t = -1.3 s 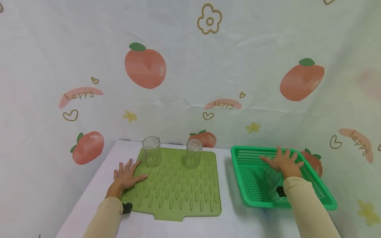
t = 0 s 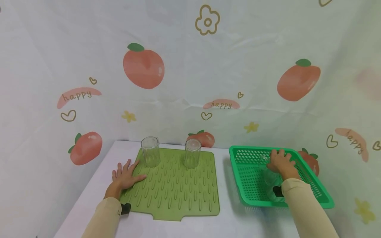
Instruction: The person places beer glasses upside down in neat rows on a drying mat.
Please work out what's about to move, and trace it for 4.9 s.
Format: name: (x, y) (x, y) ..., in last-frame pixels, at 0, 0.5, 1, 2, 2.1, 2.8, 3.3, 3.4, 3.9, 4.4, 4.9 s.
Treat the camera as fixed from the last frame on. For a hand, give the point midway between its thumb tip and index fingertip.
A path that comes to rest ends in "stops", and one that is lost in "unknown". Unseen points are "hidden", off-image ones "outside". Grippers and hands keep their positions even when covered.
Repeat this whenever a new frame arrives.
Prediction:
clear glass beer mug: (275, 170) (274, 160) (267, 151) (240, 145) (236, 145) (210, 150) (194, 157) (191, 159) (176, 168) (166, 174) (159, 175)
right hand: (272, 160) (270, 154) (264, 144) (244, 139) (241, 140) (217, 146) (201, 153) (197, 155) (183, 163) (172, 169) (165, 171)

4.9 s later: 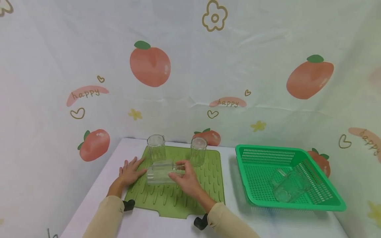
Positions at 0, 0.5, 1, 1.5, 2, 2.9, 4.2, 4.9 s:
clear glass beer mug: (164, 173) (161, 173) (160, 173) (158, 173) (157, 174) (151, 175) (152, 172) (149, 172)
left hand: (142, 164) (135, 158) (140, 160) (147, 169) (146, 170) (151, 171) (134, 159) (136, 165)
right hand: (170, 169) (168, 169) (168, 169) (167, 170) (166, 170) (151, 179) (149, 174) (146, 174)

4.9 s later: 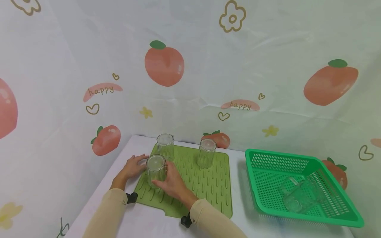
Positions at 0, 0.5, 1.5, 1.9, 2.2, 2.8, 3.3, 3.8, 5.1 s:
right hand: (154, 172) (154, 174) (161, 172) (165, 170) (171, 166) (198, 157) (224, 151) (252, 152) (296, 178)

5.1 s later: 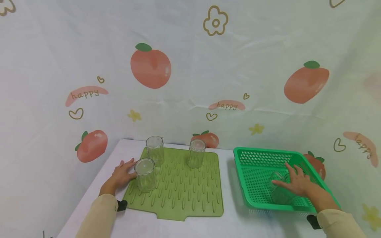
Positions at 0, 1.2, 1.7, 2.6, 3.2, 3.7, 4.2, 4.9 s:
clear glass beer mug: (288, 188) hidden (282, 178) (268, 163) (252, 160) (236, 163) (221, 166) (205, 173)

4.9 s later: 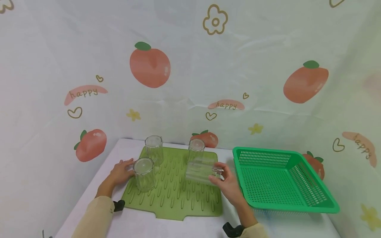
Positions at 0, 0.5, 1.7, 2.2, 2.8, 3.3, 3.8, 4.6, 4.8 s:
clear glass beer mug: (204, 173) (199, 176) (198, 175) (197, 178) (195, 176) (189, 177) (192, 175) (199, 175) (199, 175)
left hand: (132, 167) (120, 143) (186, 173) (185, 177) (185, 174) (186, 173) (184, 161) (133, 149) (131, 154)
right hand: (211, 171) (206, 174) (205, 175) (204, 174) (201, 178) (189, 182) (190, 178) (195, 178) (195, 177)

